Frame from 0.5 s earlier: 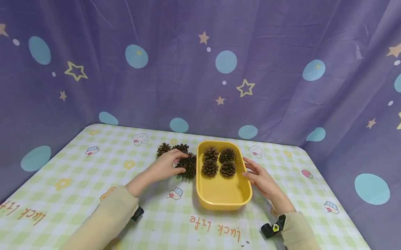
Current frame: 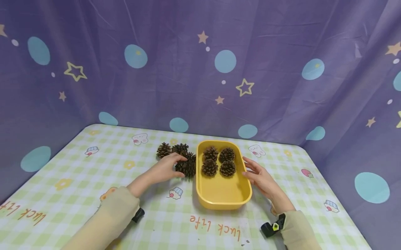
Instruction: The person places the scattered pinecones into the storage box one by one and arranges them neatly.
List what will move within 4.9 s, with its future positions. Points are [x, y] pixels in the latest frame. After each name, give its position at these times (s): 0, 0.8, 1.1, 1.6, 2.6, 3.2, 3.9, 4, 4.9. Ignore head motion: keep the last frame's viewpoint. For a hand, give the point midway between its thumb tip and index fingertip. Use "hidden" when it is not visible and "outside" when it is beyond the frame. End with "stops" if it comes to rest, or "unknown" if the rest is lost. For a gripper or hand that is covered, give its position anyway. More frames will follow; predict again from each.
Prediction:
brown pinecone: [185, 169] [185, 171] [184, 169] [183, 166] [202, 155] [220, 169] [230, 181] stops
left hand: [181, 168] [182, 171] [182, 168] [183, 164] [205, 155] [222, 167] [233, 180] [234, 179] [230, 177]

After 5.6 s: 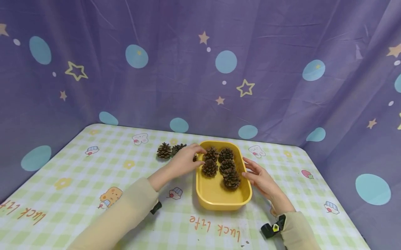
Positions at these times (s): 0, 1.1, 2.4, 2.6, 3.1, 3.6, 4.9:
brown pinecone: [164, 151] [164, 149] [162, 150] [162, 149] [170, 150] [189, 154] [212, 180]
left hand: [201, 158] [166, 147] [162, 147] [163, 146] [173, 148] [192, 153] [213, 181]

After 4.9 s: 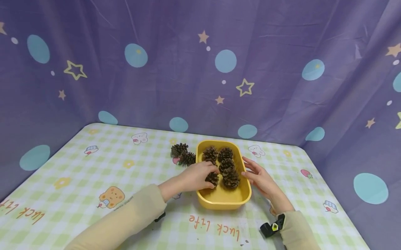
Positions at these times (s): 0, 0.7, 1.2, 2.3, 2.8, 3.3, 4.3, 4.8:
left hand: [213, 180] [213, 177] [201, 155] [187, 153] stops

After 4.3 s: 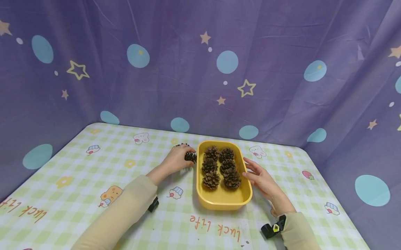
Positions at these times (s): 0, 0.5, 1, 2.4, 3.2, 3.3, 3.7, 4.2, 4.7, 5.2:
brown pinecone: [190, 157] [188, 156] [186, 157] [207, 163] [229, 177] [231, 180] [234, 187] [235, 191] [234, 193] [234, 197]
left hand: [190, 158] [189, 156] [186, 156] [211, 161] [233, 176] [235, 178] [238, 186] [238, 191] [237, 190] [230, 185]

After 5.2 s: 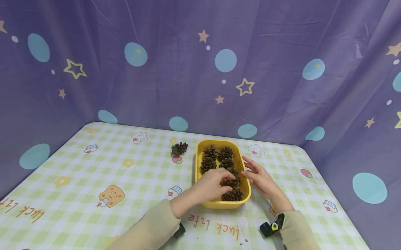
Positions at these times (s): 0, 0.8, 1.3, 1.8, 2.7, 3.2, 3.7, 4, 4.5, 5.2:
brown pinecone: [179, 149] [179, 149] [179, 149] [182, 146] [180, 147] [178, 148] [179, 150] [182, 152] [187, 155] [200, 163]
left hand: [229, 184] [196, 154] [188, 143] [181, 145] [179, 146] [177, 146] [179, 148] [183, 149] [189, 151] [203, 162]

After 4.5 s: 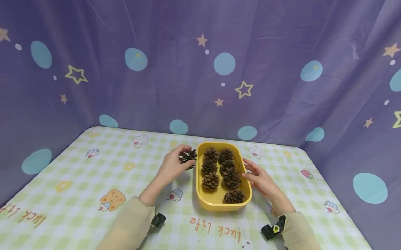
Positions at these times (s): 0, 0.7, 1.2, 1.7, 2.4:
brown pinecone: [187, 157] [201, 166] [209, 177] [212, 189] [212, 192]
left hand: [189, 154] [203, 164] [210, 177] [215, 190] [215, 190]

